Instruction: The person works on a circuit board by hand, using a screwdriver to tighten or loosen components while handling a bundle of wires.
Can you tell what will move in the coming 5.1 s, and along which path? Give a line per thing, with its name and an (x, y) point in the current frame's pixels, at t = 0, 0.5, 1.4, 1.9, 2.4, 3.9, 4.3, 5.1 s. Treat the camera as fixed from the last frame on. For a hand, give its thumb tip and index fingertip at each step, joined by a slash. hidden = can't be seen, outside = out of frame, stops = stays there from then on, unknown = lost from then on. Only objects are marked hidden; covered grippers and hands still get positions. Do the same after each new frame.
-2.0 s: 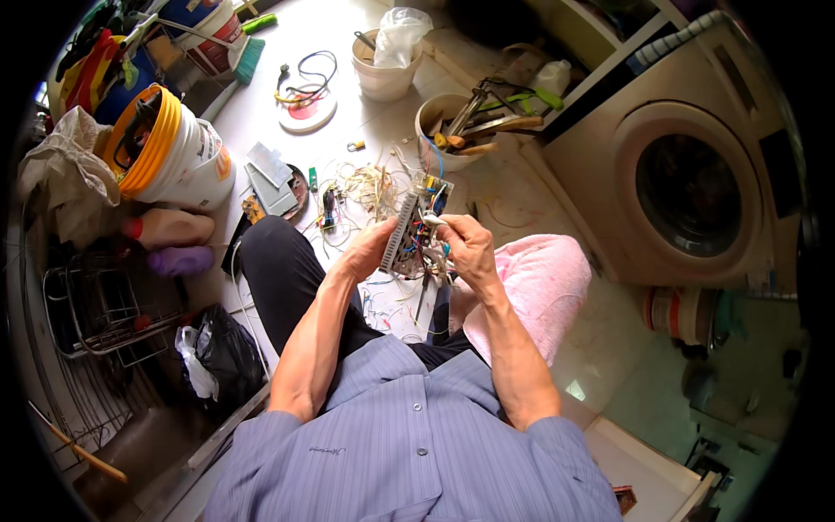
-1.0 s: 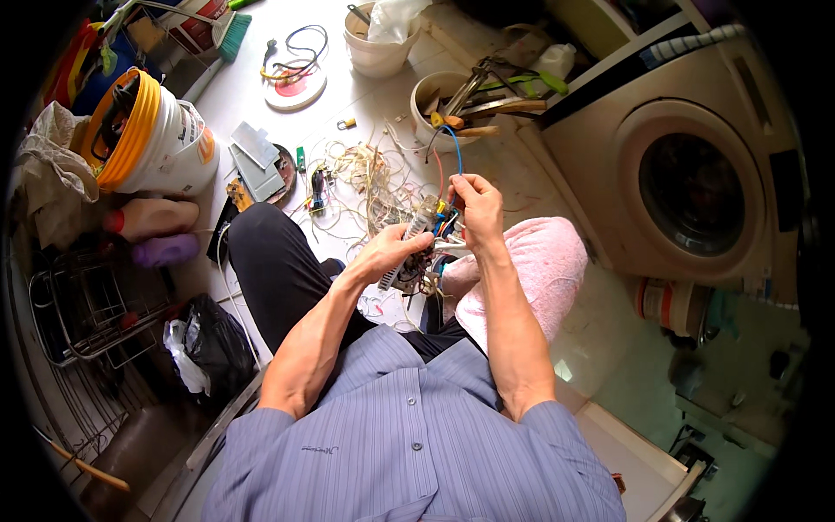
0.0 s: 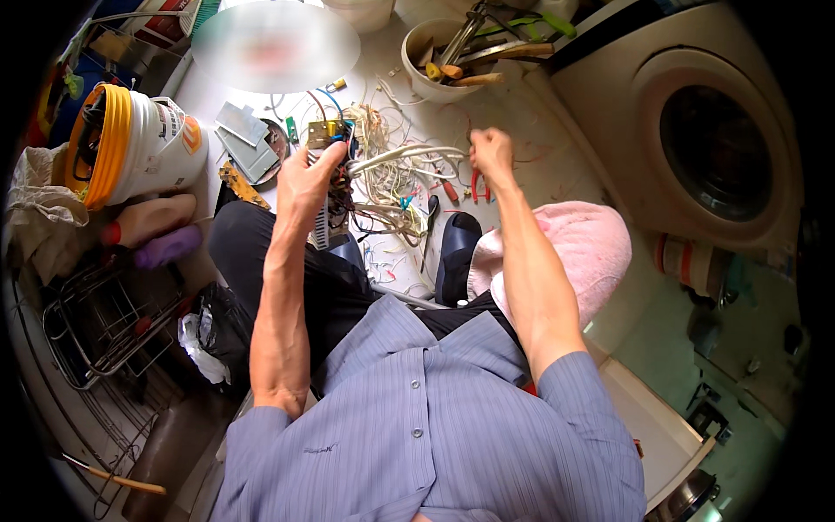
circuit board with heat sink and wires: (331, 176) (351, 188) (396, 193) (425, 218) (434, 230) (425, 233) (425, 233) (417, 229)
black-handled screwdriver: (431, 224) (433, 229) (519, 160) (471, 268) (464, 267) (438, 259) (442, 269) (398, 284)
red wire: (318, 104) (337, 113) (358, 115) (366, 146) (390, 143) hidden hidden hidden
left hand: (344, 144)/(341, 154) (359, 161)/(359, 147) (407, 159)/(399, 135) (440, 180)/(434, 172) (452, 189)/(448, 186) (435, 189)/(430, 191) (432, 193)/(424, 189) (417, 198)/(409, 198)
right hand: (471, 138)/(471, 146) (432, 206)/(441, 198) (539, 163)/(540, 156) (518, 264)/(520, 251) (509, 273)/(510, 263) (491, 266)/(481, 238) (487, 261)/(474, 249) (483, 271)/(465, 249)

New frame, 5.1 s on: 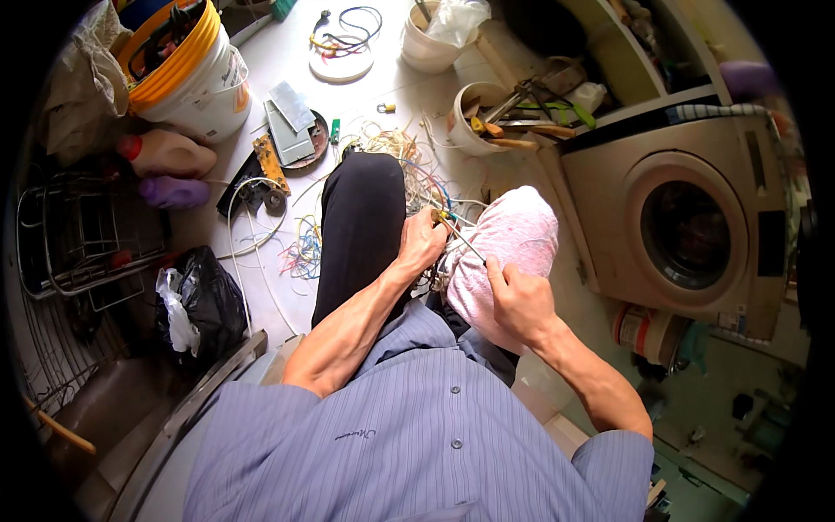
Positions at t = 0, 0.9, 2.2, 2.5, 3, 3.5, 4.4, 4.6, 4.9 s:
circuit board with heat sink and wires: (441, 248) (449, 232) (452, 242) (450, 244) (444, 240) stops
black-handled screwdriver: (480, 257) (490, 269) (500, 299) (497, 296) (491, 288) (493, 282) (504, 271) stops
red wire: hidden hidden (441, 204) (441, 201) (433, 197) (431, 195) (429, 184) stops
left hand: (451, 220)/(440, 220) (455, 225)/(446, 223) (448, 242)/(447, 226) (451, 247)/(448, 235) (445, 244)/(442, 233) (443, 243)/(439, 230) (446, 237)/(442, 224) stops
right hand: (501, 287)/(491, 266) (503, 279)/(496, 267) (515, 306)/(501, 299) (507, 307)/(497, 313) (504, 300)/(502, 298) (503, 297)/(506, 296) (567, 267)/(557, 264) (577, 263)/(554, 264) (538, 260)/(547, 270)

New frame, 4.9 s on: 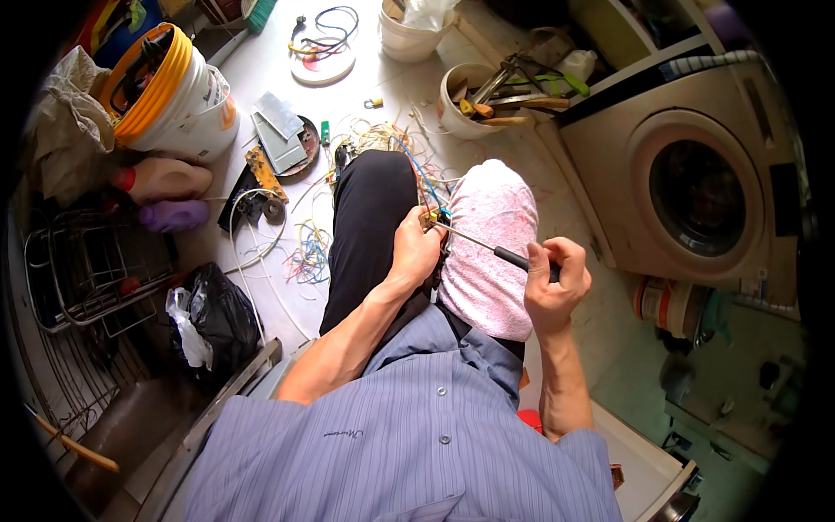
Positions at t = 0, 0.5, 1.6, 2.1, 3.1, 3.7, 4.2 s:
circuit board with heat sink and wires: (438, 227) (438, 233) (434, 245) stops
left hand: (442, 225)/(437, 212) (444, 225)/(440, 209) (429, 230)/(433, 204) (431, 221)/(434, 205) (424, 201)/(431, 204) stops
right hand: (536, 240)/(547, 249) (528, 268)/(541, 258) (522, 274)/(541, 248) (521, 272)/(540, 251) (528, 271)/(537, 248) (529, 273)/(537, 250) (533, 267)/(539, 244)

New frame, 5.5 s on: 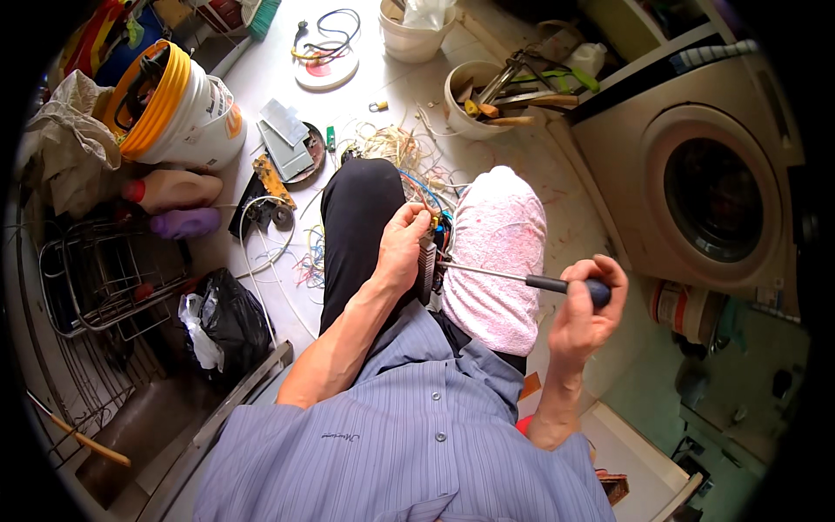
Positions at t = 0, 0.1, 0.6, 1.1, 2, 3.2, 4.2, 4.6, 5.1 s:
black-handled screwdriver: (531, 281) (553, 301) hidden hidden hidden hidden (542, 221) (536, 227) (530, 281)
red wire: hidden hidden hidden hidden hidden (455, 184) (490, 124) (483, 145) (436, 250)
left hand: (425, 210)/(433, 212) (426, 210)/(433, 212) (424, 207)/(431, 208) (427, 205)/(434, 205) (442, 218)/(449, 207) (442, 214)/(444, 208) (425, 209)/(433, 202) (427, 210)/(435, 204) (429, 205)/(434, 186)
right hand: (575, 282)/(592, 257) (590, 262)/(591, 250) (444, 214)/(450, 215) (436, 213)/(440, 213) (448, 219)/(450, 214) (480, 175)/(477, 173) (595, 135)/(581, 126) (584, 145)/(572, 137) (513, 286)/(508, 284)

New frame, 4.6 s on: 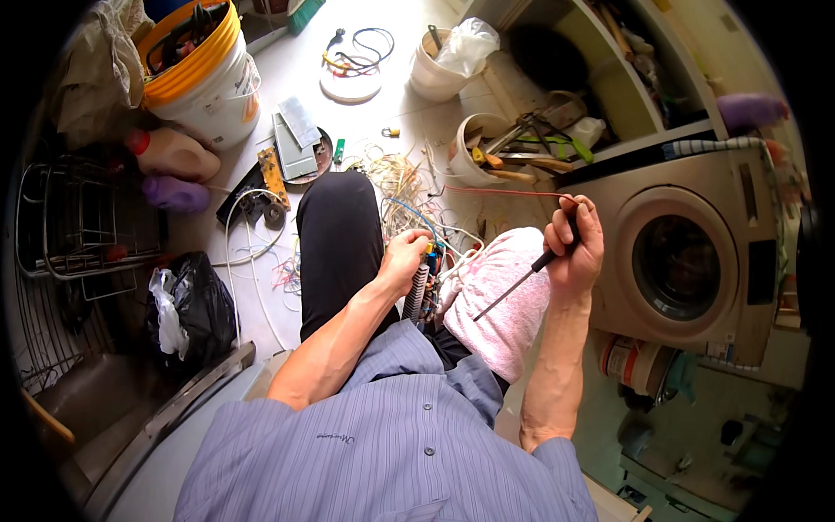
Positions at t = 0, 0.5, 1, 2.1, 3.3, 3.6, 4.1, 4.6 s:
circuit board with heat sink and wires: (425, 274) (431, 272) (432, 279) (429, 281) (420, 274) (419, 276) (412, 274) (397, 211)
black-handled screwdriver: (536, 266) (529, 309) (515, 345) (543, 343) (534, 349) (544, 322) (589, 334) (600, 334)
red wire: (506, 192) (442, 274) (468, 297) (484, 294) (479, 292) (480, 287) (548, 255) (572, 255)
left hand: (426, 238)/(433, 235) (437, 234)/(441, 218) (441, 246)/(454, 241) (439, 241)/(446, 247) (423, 233)/(431, 235) (425, 232)/(433, 236) (418, 240)/(425, 241) (385, 165)/(394, 163)
right hand: (587, 207)/(579, 199) (513, 312)/(509, 309) (505, 345)/(506, 342) (558, 294)/(554, 295) (532, 315)/(530, 310) (534, 313)/(537, 314) (609, 291)/(603, 294) (608, 283)/(603, 287)

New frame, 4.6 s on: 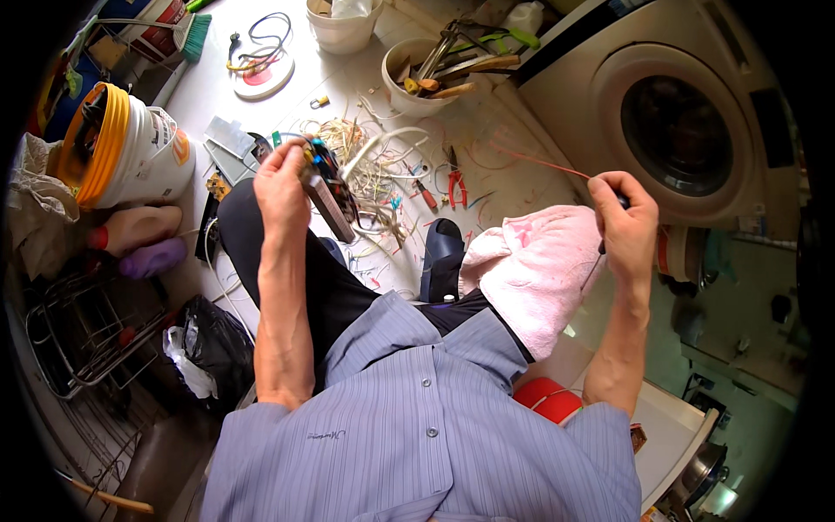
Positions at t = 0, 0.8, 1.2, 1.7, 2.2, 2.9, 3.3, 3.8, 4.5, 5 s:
circuit board with heat sink and wires: (329, 185) (288, 136) (380, 201) (381, 227) (381, 235) (380, 230) (379, 230) (377, 231) (377, 231) (384, 232)
black-handled screwdriver: (603, 248) (492, 266) (582, 234) (490, 191) (442, 210) (457, 227) (461, 229) (453, 231) (452, 226) (460, 225)
left hand: (296, 147)/(305, 140) (248, 97)/(256, 88) (337, 155)/(345, 144) (343, 204)/(345, 178) (360, 223)/(349, 193) (379, 218)/(360, 188) (380, 216)/(361, 187) (380, 213)/(362, 185) (379, 213)/(361, 186) (379, 222)/(363, 193)
right hand: (594, 182)/(591, 187) (474, 274)/(471, 259) (635, 184)/(629, 160) (599, 173)/(591, 148) (474, 208)/(491, 187) (491, 240)/(478, 221) (494, 241)/(481, 221) (489, 247)/(475, 225) (486, 238)/(473, 220) (494, 225)/(477, 234)

